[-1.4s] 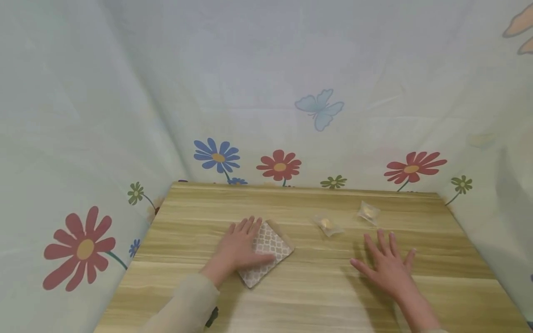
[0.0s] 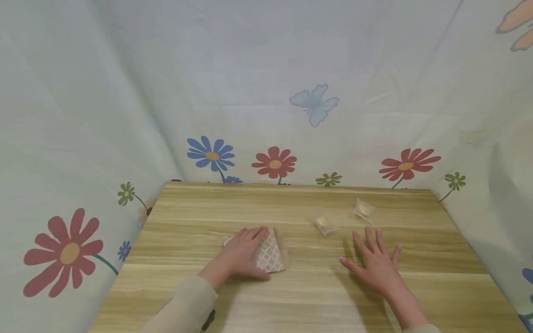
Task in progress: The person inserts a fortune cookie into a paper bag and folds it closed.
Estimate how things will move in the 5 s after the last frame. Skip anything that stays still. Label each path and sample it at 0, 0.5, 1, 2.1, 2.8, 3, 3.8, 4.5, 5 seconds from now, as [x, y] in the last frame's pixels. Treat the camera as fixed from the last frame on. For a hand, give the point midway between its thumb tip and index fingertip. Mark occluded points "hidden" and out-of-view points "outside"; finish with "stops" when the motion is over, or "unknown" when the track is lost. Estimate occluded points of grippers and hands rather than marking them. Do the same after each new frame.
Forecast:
patterned paper bag: [258, 251] [259, 252] [259, 251] [265, 248] [268, 248] [268, 248] [267, 249] [267, 249] [268, 241]
wrapped fortune cookie: [322, 221] [322, 221] [322, 221] [322, 221] [321, 222] [321, 222] [316, 221] [316, 218] [306, 219]
left hand: [264, 249] [263, 249] [265, 246] [270, 244] [272, 245] [273, 245] [271, 246] [272, 245] [272, 237]

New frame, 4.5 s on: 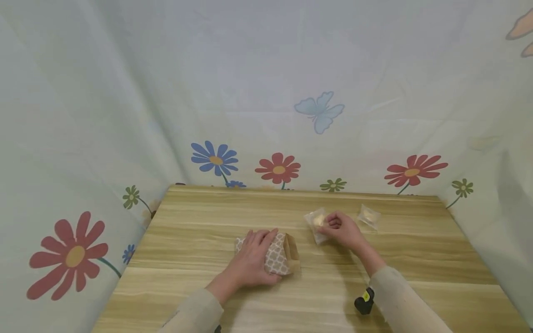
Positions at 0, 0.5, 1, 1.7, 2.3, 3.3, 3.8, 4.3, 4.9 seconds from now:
patterned paper bag: [269, 253] [270, 245] [271, 241] [271, 240] [273, 240] stops
wrapped fortune cookie: [319, 223] [309, 225] [299, 228] [296, 227] [297, 227] hidden hidden hidden hidden
left hand: [274, 250] [275, 242] [276, 237] [276, 235] stops
right hand: [315, 224] [305, 227] [296, 233] [292, 231] [293, 231] [295, 225] [315, 219] [354, 208] [367, 211]

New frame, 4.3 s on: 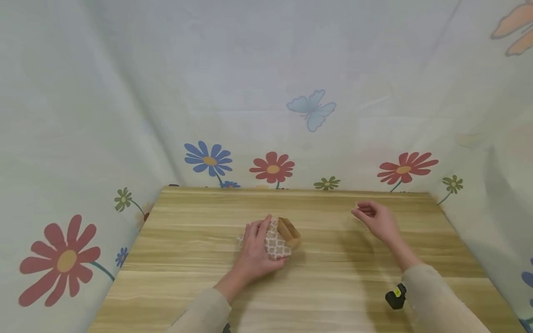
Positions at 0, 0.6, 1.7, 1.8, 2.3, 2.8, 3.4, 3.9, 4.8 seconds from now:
wrapped fortune cookie: [362, 213] [362, 214] [362, 209] [361, 209] [356, 208] [354, 205] [349, 207] [328, 211] [304, 228]
right hand: [347, 206] [360, 208] [358, 208] [357, 207] [358, 203] [352, 206] [344, 210] [323, 214] [300, 234]

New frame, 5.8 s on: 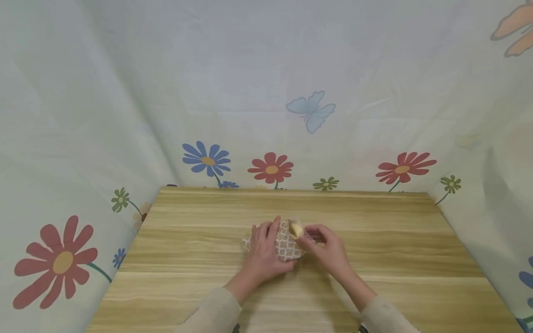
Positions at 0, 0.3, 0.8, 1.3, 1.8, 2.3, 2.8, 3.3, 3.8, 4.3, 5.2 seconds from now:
patterned paper bag: [278, 241] [280, 240] [282, 240] [284, 241] [287, 244] [289, 251] [289, 257] [290, 259] [291, 259] [292, 255] [295, 255]
left hand: [283, 236] [284, 236] [284, 235] [285, 235] [286, 231] [281, 224] [285, 231] [284, 233] [284, 233] [280, 230] [287, 231]

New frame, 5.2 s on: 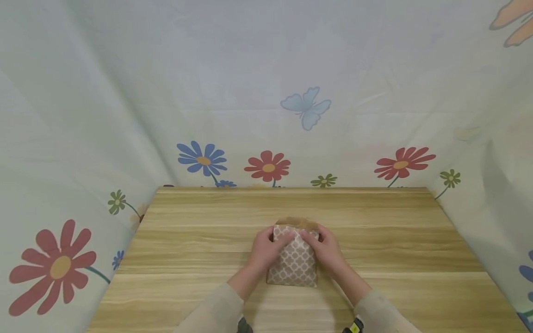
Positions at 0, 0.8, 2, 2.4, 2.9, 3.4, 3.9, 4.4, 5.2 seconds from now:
patterned paper bag: [293, 254] [293, 260] [292, 261] [291, 262] [293, 262] [291, 262] [291, 262] [292, 263] [294, 267]
left hand: [284, 231] [285, 235] [285, 238] [283, 236] [274, 238] [272, 232] [269, 231] [268, 233] [275, 236]
right hand: [296, 227] [294, 231] [295, 236] [296, 238] [301, 237] [302, 234] [305, 234] stops

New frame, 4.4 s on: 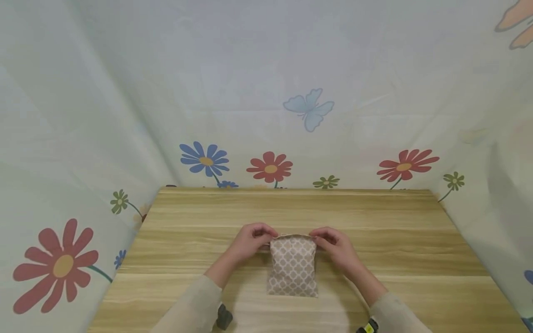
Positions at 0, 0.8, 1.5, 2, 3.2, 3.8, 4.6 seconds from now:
left hand: [270, 234] [277, 237] [278, 236] [284, 240] [281, 240] stops
right hand: [306, 235] [307, 232] [293, 238] [292, 239] [298, 246] stops

